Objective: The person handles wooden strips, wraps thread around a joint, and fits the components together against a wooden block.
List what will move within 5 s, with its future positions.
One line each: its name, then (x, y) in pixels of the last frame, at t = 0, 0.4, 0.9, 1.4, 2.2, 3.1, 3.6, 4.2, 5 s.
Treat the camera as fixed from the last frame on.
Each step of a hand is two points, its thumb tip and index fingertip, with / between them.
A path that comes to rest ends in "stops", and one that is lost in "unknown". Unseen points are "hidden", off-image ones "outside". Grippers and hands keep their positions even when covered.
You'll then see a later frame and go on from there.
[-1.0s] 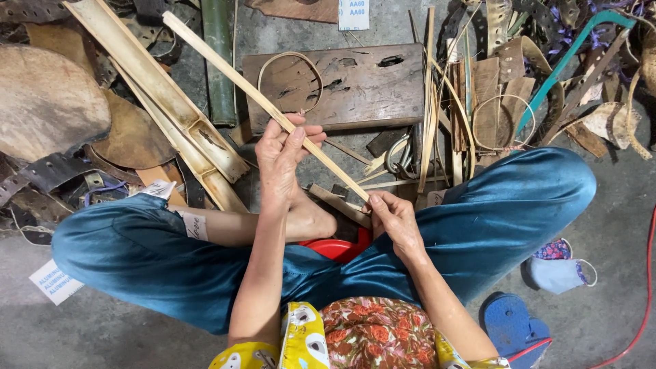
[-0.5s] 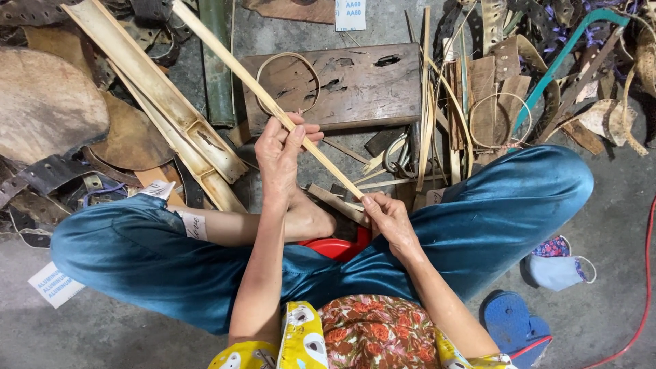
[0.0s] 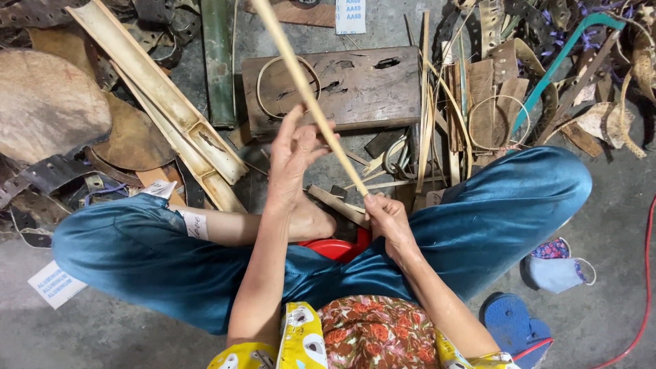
long thin bamboo strip: (305, 90) (309, 92) (292, 132) (276, 114) (308, 67) hidden hidden hidden hidden
thin bamboo ring: (499, 123) (499, 123) (499, 123) (499, 123) (499, 123) (499, 123) (495, 109) (493, 107) (445, 119)
left hand: (314, 129)/(310, 107) (338, 145)/(343, 136) (283, 126)/(289, 123) (315, 135)/(318, 128) (334, 136)/(338, 122) (305, 136)/(307, 132) (308, 141)/(310, 135) stops
right hand: (365, 196)/(363, 219) (370, 190)/(362, 202) (414, 181)/(376, 177) (406, 182)/(389, 169) (384, 197)/(372, 192) (487, 150)/(502, 146) (508, 135)/(517, 137) (495, 129)/(513, 118) (484, 127)/(494, 119)

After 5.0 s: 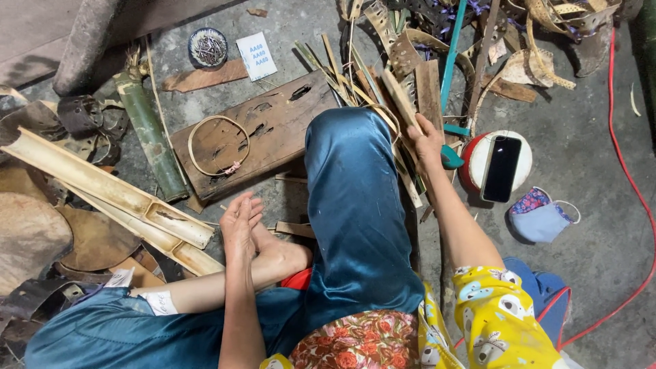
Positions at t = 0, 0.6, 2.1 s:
flat wide wooden slat: (403, 103) (422, 54) (281, 199)
left hand: (247, 198)/(250, 192) (248, 199)/(251, 193) (227, 214)/(218, 190)
right hand: (409, 124)/(417, 113) (429, 118)/(435, 91) (325, 211)/(310, 204)

